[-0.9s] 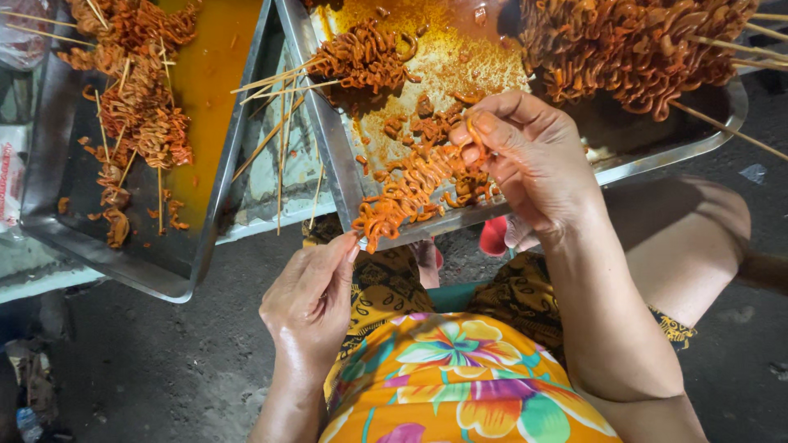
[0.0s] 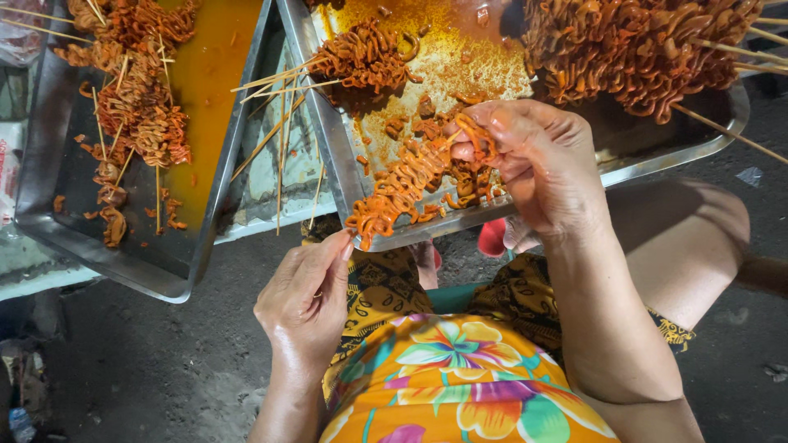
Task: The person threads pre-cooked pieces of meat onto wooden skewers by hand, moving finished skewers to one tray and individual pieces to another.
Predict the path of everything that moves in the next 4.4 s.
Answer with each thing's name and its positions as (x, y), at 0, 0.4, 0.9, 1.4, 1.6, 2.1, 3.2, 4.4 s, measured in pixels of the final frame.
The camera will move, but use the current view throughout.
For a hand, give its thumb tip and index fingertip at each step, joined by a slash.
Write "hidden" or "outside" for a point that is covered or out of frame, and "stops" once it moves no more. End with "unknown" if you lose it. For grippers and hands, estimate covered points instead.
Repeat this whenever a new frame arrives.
left hand: (347, 246)/(341, 234) (347, 247)/(342, 232) (348, 247)/(346, 234) (354, 244)/(348, 232) (347, 242)/(340, 232) (356, 244)/(350, 233) (350, 253)/(351, 237) (323, 240)/(322, 221)
right hand: (497, 129)/(486, 116) (486, 136)/(483, 115) (477, 138)/(474, 125) (471, 145)/(471, 132) (494, 124)/(492, 145) (488, 119)/(463, 117) (472, 149)/(475, 126) (466, 174)/(457, 173)

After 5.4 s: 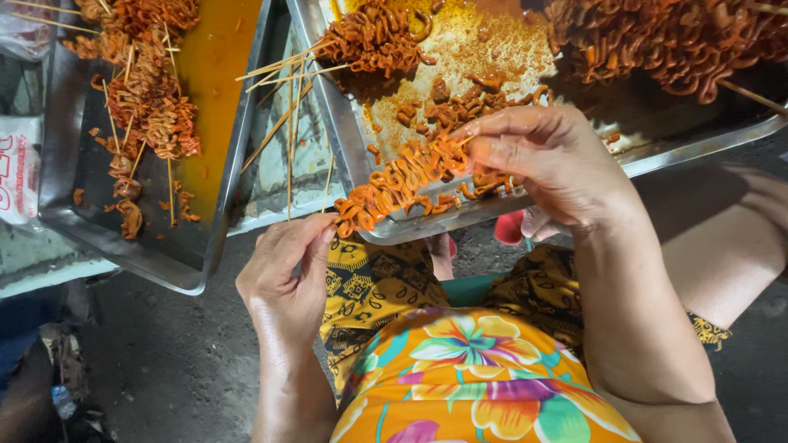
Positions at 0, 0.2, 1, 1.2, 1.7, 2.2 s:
wooden skewer threaded with orange meat: (401, 182) (400, 180) (405, 177) (405, 177) (412, 173) (411, 168)
left hand: (330, 228)/(324, 216) (329, 227)/(323, 216) (335, 232)/(329, 220) (336, 234)/(331, 222) (344, 234)/(342, 219) (349, 228)/(344, 218)
right hand: (478, 150)/(465, 130) (486, 147)/(467, 132) (492, 126)/(483, 110) (498, 125)/(491, 105) (479, 139)/(480, 115) (507, 119)/(490, 115)

